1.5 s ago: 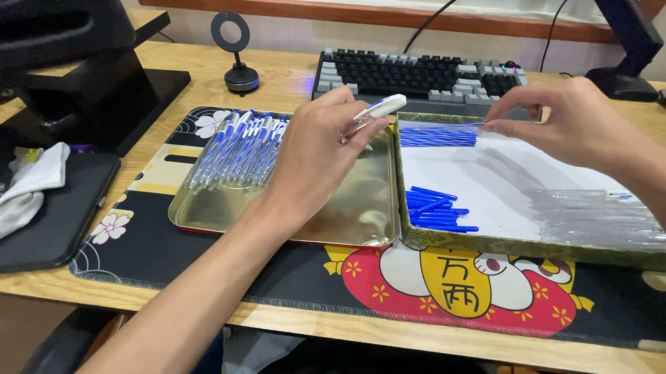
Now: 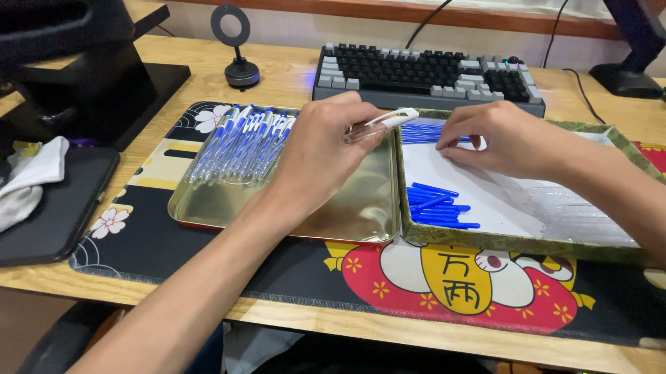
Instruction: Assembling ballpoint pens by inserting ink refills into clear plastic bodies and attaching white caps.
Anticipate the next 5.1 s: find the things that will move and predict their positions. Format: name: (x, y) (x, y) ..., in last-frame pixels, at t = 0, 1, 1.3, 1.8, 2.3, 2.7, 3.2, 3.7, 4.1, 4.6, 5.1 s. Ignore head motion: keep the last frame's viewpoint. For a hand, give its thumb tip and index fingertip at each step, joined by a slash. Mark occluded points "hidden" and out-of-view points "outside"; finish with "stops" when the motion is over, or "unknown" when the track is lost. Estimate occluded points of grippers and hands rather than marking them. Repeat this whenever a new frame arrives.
clear pen barrel with white clip: (381, 124) (383, 121) (395, 131) (392, 129) (394, 134) (398, 141) (535, 133) (631, 217) (621, 211) hidden hidden
left hand: (387, 130)/(386, 134) (398, 124)/(395, 133) (410, 135)/(408, 141) (404, 138)/(413, 125) (403, 146)/(412, 125) (401, 154)/(411, 119) (400, 143)/(407, 100) (396, 133)/(410, 108) (396, 122)/(406, 110) (314, 151)/(316, 152) (288, 152)/(295, 147)
right hand: (445, 154)/(437, 150) (418, 155)/(405, 143) (425, 140)/(422, 136) (585, 122)/(592, 120) (581, 111)/(588, 109) (419, 157)/(402, 133) (525, 142)/(517, 128) (663, 215)/(627, 186) (659, 231)/(637, 210) (506, 124)/(487, 127) (461, 109)/(457, 127)

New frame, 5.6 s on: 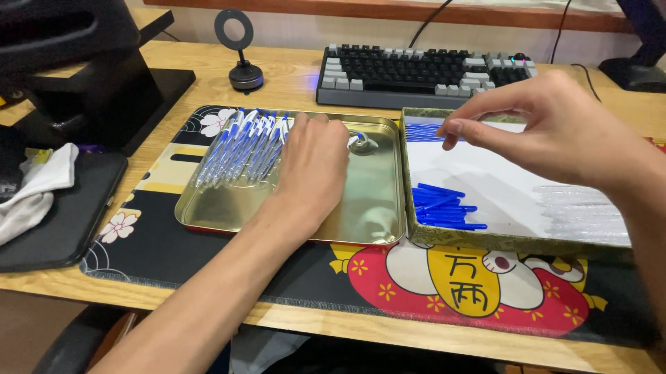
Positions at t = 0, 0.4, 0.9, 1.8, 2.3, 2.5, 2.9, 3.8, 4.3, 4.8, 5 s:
clear pen barrel with white and blue clip: (351, 142) (376, 124) (374, 134) (389, 129) (424, 137) (428, 142) (399, 126) (401, 124) (397, 123) (402, 124) (405, 143)
blue pen plunger: (361, 136) (397, 101) (400, 107) (426, 123) (442, 132) (457, 133) (466, 160) (432, 202) (430, 202) (431, 198) hidden
left hand: (319, 153)/(325, 164) (370, 121)/(380, 125) (374, 121)/(397, 118) (387, 117)/(411, 117) (422, 141)/(432, 141) (423, 141)/(431, 152) (397, 117)/(411, 138) (400, 118)/(410, 142) (395, 116)/(406, 139) (400, 122)/(406, 145) (404, 148)/(410, 136)
right hand: (449, 126)/(445, 149) (413, 146)/(412, 161) (376, 166)/(365, 169) (414, 111)/(411, 102) (449, 136)/(447, 138) (473, 135)/(473, 131) (490, 162)/(480, 157) (448, 201)/(430, 203) (443, 203)/(429, 208) (439, 184)/(423, 194) (441, 160)/(418, 140)

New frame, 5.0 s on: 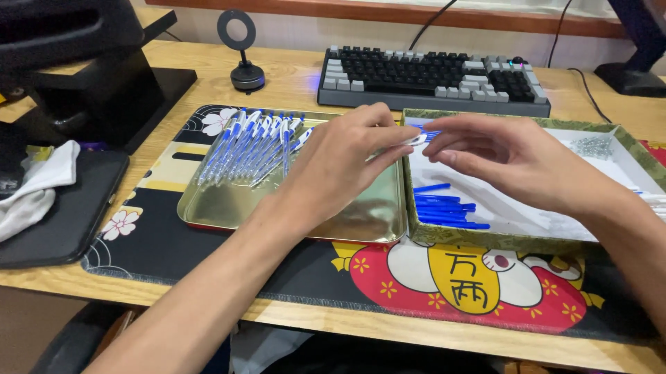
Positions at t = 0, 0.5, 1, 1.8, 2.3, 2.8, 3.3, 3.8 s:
clear pen barrel with white and blue clip: (410, 141) (397, 138) (383, 127) (390, 142) (392, 145) (389, 146) (383, 153) (382, 151)
thin blue ink refill: hidden (465, 178) (458, 133) (444, 127) (438, 131) hidden hidden hidden
left hand: (409, 146)/(415, 135) (409, 138)/(433, 138) (408, 132)/(408, 107) (394, 149)/(396, 139) (397, 151)/(397, 143) (407, 153)/(408, 141) (405, 160)/(413, 143) (405, 159)/(412, 137)
right hand: (445, 159)/(422, 139) (435, 165)/(417, 160) (466, 143)/(450, 144) (439, 121)/(439, 117) (421, 121)/(418, 117) (453, 139)/(443, 134) (577, 135)/(577, 135) (564, 116)/(563, 115)

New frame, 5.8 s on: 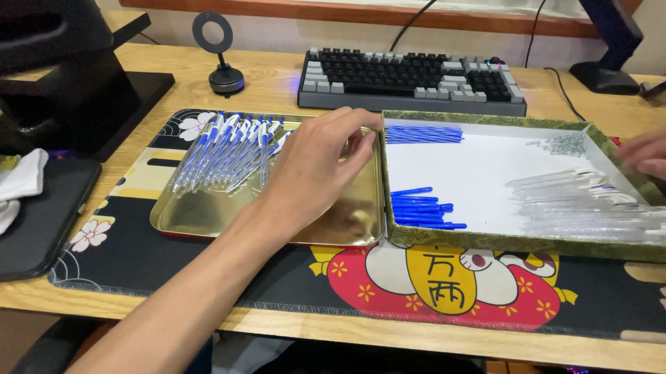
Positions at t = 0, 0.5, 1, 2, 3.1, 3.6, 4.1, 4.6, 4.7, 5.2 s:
clear pen barrel with white and blue clip: (259, 163) (259, 163) (259, 163) (259, 163) (259, 163) (259, 163) (259, 163) (283, 153) (287, 151) (310, 141)
left hand: (373, 140)/(385, 130) (367, 138)/(383, 134) (366, 140)/(381, 136) (369, 141)/(383, 141) (369, 141)/(382, 141) (373, 144)/(387, 144) (372, 144)/(385, 146) (312, 145)/(295, 137) (298, 147)/(285, 133) (271, 153)/(292, 134)
right hand: (630, 157)/(608, 157) (566, 169)/(547, 180) (572, 185)/(562, 185) (614, 200)/(606, 202) (585, 177)/(575, 174) (657, 209)/(638, 193) unknown

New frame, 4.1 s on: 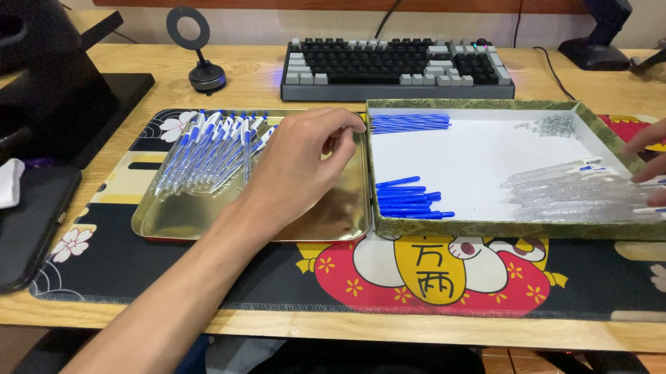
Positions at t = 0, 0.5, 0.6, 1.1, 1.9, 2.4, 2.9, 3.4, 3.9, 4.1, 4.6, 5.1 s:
clear pen barrel with white and blue clip: (243, 161) (264, 149) (268, 147) (287, 136) (353, 96) (340, 99) (341, 109) (345, 109) (336, 108) (337, 113) (337, 113) (347, 113)
blue pen plunger: hidden hidden hidden hidden (393, 58) (387, 49) (388, 66) (391, 66) (381, 63) (378, 74) (400, 84) (420, 94)
left hand: (348, 136)/(363, 137) (291, 140)/(275, 133) (278, 143)/(264, 130) (250, 150)/(272, 130) (348, 111)/(361, 96) (351, 112)/(358, 94) (348, 118)/(356, 111) (351, 116)/(357, 109) (346, 113)/(351, 109) (348, 119)/(353, 110) (343, 115)/(351, 110) (347, 116)/(359, 111)

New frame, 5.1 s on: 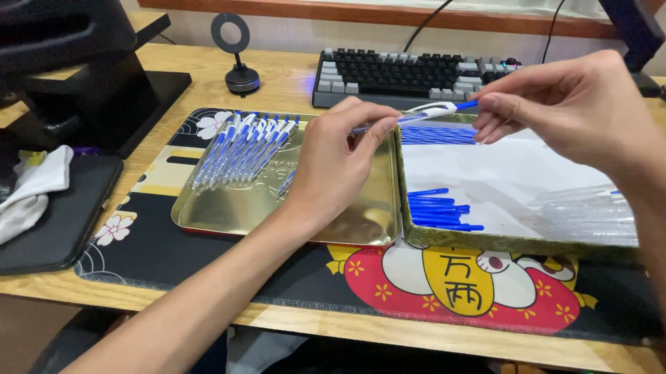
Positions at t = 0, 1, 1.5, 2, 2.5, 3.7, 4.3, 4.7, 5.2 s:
clear pen barrel with white and blue clip: (404, 118) (393, 107) (393, 104) (402, 133) (391, 114) (385, 121) (386, 123) (387, 124) (400, 132)
blue pen plunger: (468, 105) (433, 202) (431, 195) stops
thin blue ink refill: hidden hidden hidden (454, 149) (456, 115) (453, 124) (441, 121) (436, 127) hidden
left hand: (395, 123)/(405, 118) (380, 107)/(396, 113) (384, 106)/(394, 112) (377, 134)/(405, 129) (383, 121)/(391, 109) (381, 125)/(390, 116) (381, 126)/(390, 122) (379, 127)/(390, 123) (397, 134)/(404, 131)
right hand: (482, 98)/(478, 105) (443, 201)/(432, 202) (443, 192)/(431, 193) (435, 163)/(423, 140) (492, 126)/(484, 119) (491, 130)/(485, 128) (469, 116)/(467, 112) (468, 128)/(464, 121) (446, 138)/(435, 125)

